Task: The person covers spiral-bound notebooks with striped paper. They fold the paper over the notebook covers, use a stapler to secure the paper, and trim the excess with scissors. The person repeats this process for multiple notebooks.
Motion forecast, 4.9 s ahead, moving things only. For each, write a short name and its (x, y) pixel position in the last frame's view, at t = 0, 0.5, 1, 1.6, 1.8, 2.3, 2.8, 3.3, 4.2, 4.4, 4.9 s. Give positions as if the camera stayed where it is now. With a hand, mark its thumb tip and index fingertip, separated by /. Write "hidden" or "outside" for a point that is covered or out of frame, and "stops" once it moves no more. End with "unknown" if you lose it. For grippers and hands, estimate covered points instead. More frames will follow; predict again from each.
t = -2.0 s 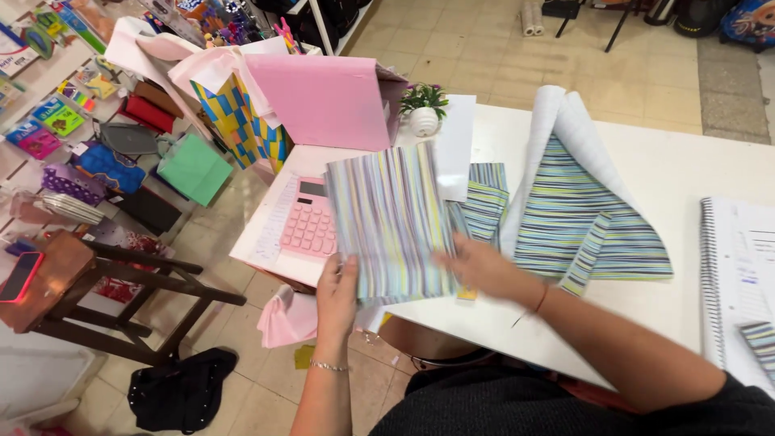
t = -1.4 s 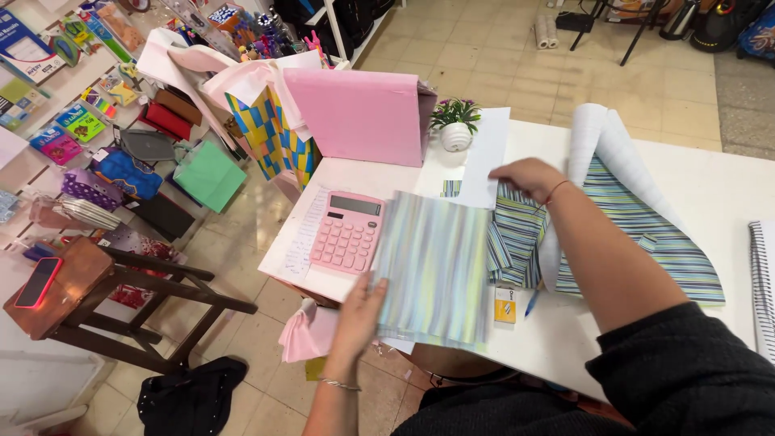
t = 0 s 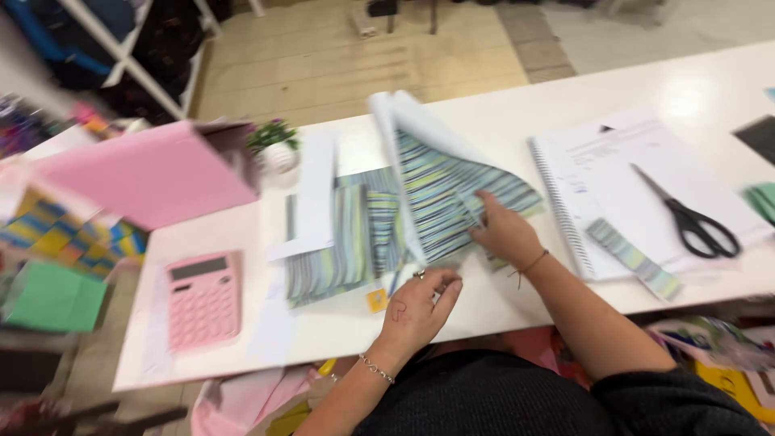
striped paper strip: (472, 214) (625, 232) (474, 385) outside outside outside hidden hidden hidden hidden hidden
striped paper strip: (633, 258) (640, 277) (495, 353) outside outside outside hidden hidden hidden hidden hidden
left hand: (460, 286)/(457, 279) (557, 294)/(555, 292) (468, 323)/(489, 314) outside outside outside outside (28, 415)/(88, 419) (104, 382)/(116, 382) (99, 380)/(111, 381) outside
right hand: (467, 235)/(477, 192) (605, 259)/(621, 253) (479, 353)/(488, 349) outside outside outside outside (117, 390)/(125, 397) (217, 316)/(232, 319) (191, 340)/(186, 350) (127, 403)/(126, 404)

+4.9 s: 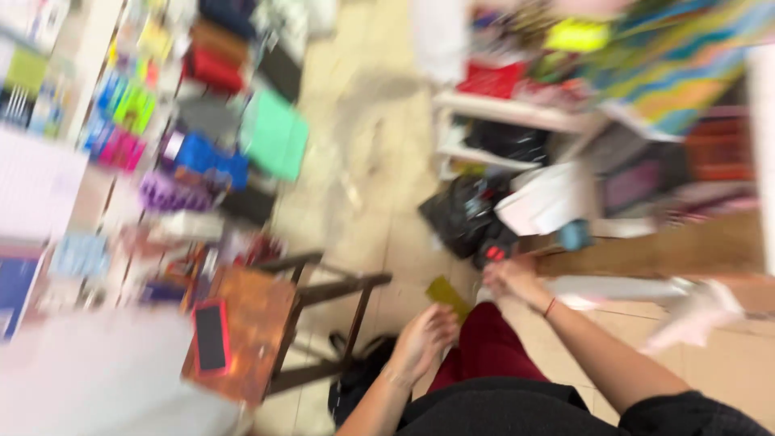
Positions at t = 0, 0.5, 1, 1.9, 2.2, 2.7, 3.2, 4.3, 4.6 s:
left hand: (436, 306)/(449, 309) (541, 332)/(552, 341) outside outside outside outside outside outside outside
right hand: (489, 274)/(482, 274) (606, 398)/(600, 388) outside outside outside outside outside outside outside

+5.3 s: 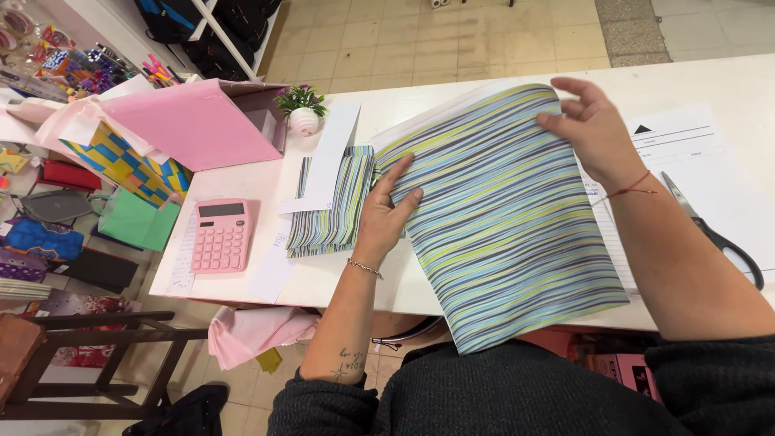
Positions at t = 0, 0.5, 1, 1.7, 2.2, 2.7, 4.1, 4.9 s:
large striped paper sheet: (503, 212) (517, 218) (514, 227) (517, 223) (511, 219) (525, 218) (588, 209) (551, 199)
left hand: (419, 192)/(410, 158) (440, 222)/(448, 199) (447, 195)/(449, 170) (443, 141)/(436, 117) (441, 124)/(438, 114) (463, 168)/(443, 144) (573, 78)/(584, 77) (640, 265)/(644, 273)
right hand: (541, 121)/(551, 83) (586, 153)/(611, 115) (586, 163)/(608, 115) (609, 128)/(632, 90) (615, 134)/(632, 90) (629, 130)/(647, 103) (722, 240)/(759, 202) (549, 360)/(532, 328)

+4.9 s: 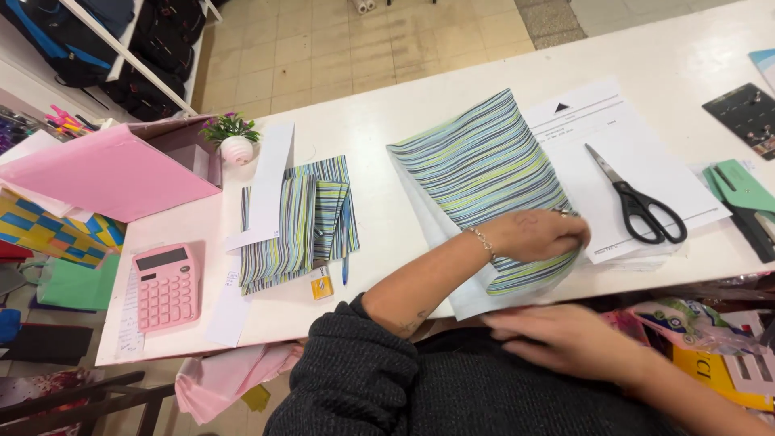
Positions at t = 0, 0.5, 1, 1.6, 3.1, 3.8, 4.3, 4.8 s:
large striped paper sheet: (484, 194) (476, 197) (478, 186) (499, 171) (524, 152) (527, 153) stops
left hand: (576, 242)/(582, 248) (545, 305)/(558, 282) (477, 287)/(486, 276) (447, 264)/(465, 256) (455, 227)/(455, 231) (467, 248)/(480, 237) (520, 280)/(508, 230) (492, 275)/(470, 228)
right hand: (510, 352)/(488, 325) (565, 308)/(551, 259) (545, 295)/(551, 259) (567, 258)/(555, 243) (588, 237)/(597, 235) (581, 238)/(601, 243) (555, 255)/(540, 237) (563, 271)/(581, 234)

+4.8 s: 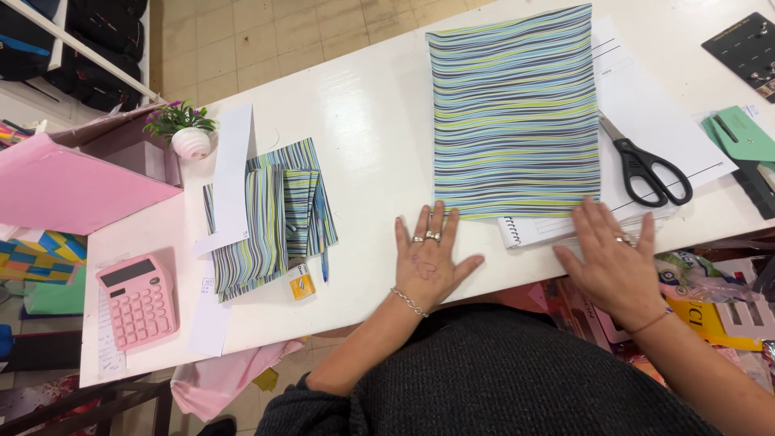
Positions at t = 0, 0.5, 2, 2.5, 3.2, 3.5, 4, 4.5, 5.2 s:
large striped paper sheet: (515, 116) (514, 120) (518, 128) (508, 125) (503, 134) (510, 135) (520, 131) (531, 133) (533, 132)
mint green stapler: (744, 150) (744, 150) (704, 241) (656, 239) (621, 244) (611, 250) (611, 242) (598, 259) (592, 266)
left hand: (481, 258)/(455, 209) (477, 213)/(489, 208) (538, 212)/(559, 201) (533, 212)/(557, 195) (522, 224)/(545, 210) (537, 229)/(557, 212) (530, 227)/(550, 216) (545, 238)/(565, 219) (542, 247)/(551, 234)
right hand: (555, 248)/(573, 205) (563, 228)/(588, 220) (689, 266)/(655, 249) (641, 255)/(626, 231) (605, 259)/(615, 274) (599, 264)/(599, 247) (597, 266)/(600, 271) (590, 276)/(582, 267) (579, 279)/(588, 287)

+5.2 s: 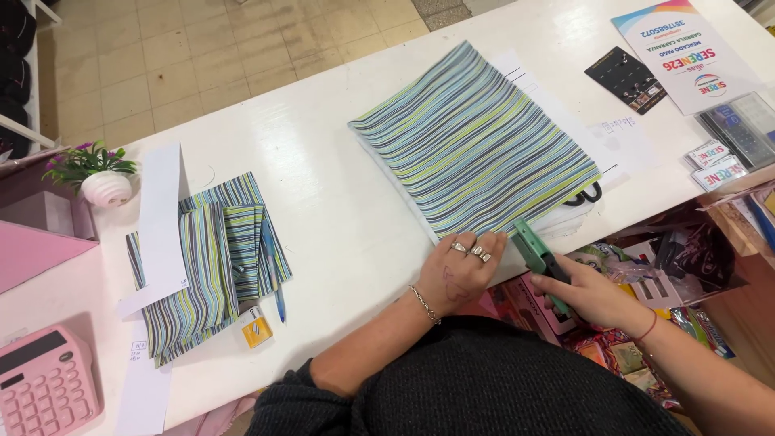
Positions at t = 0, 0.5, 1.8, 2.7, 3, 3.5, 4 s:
large striped paper sheet: (472, 145) (479, 145) (485, 146) (458, 141) (408, 168) (399, 199) (368, 232)
mint green stapler: (540, 260) (539, 248) (513, 270) (581, 215) (629, 155) (619, 158) (619, 158)
left hand: (496, 249)/(501, 236) (488, 245)/(493, 238) (483, 249)/(480, 248) (408, 225)/(417, 222) (367, 269)/(373, 257) (414, 270)/(398, 271) (349, 237)/(337, 208)
right hand: (529, 275)/(537, 282) (531, 277)/(545, 290) (508, 290)/(512, 291) (586, 252)/(583, 230) (617, 169)/(655, 143) (545, 172)/(555, 137) (389, 249)/(389, 242)

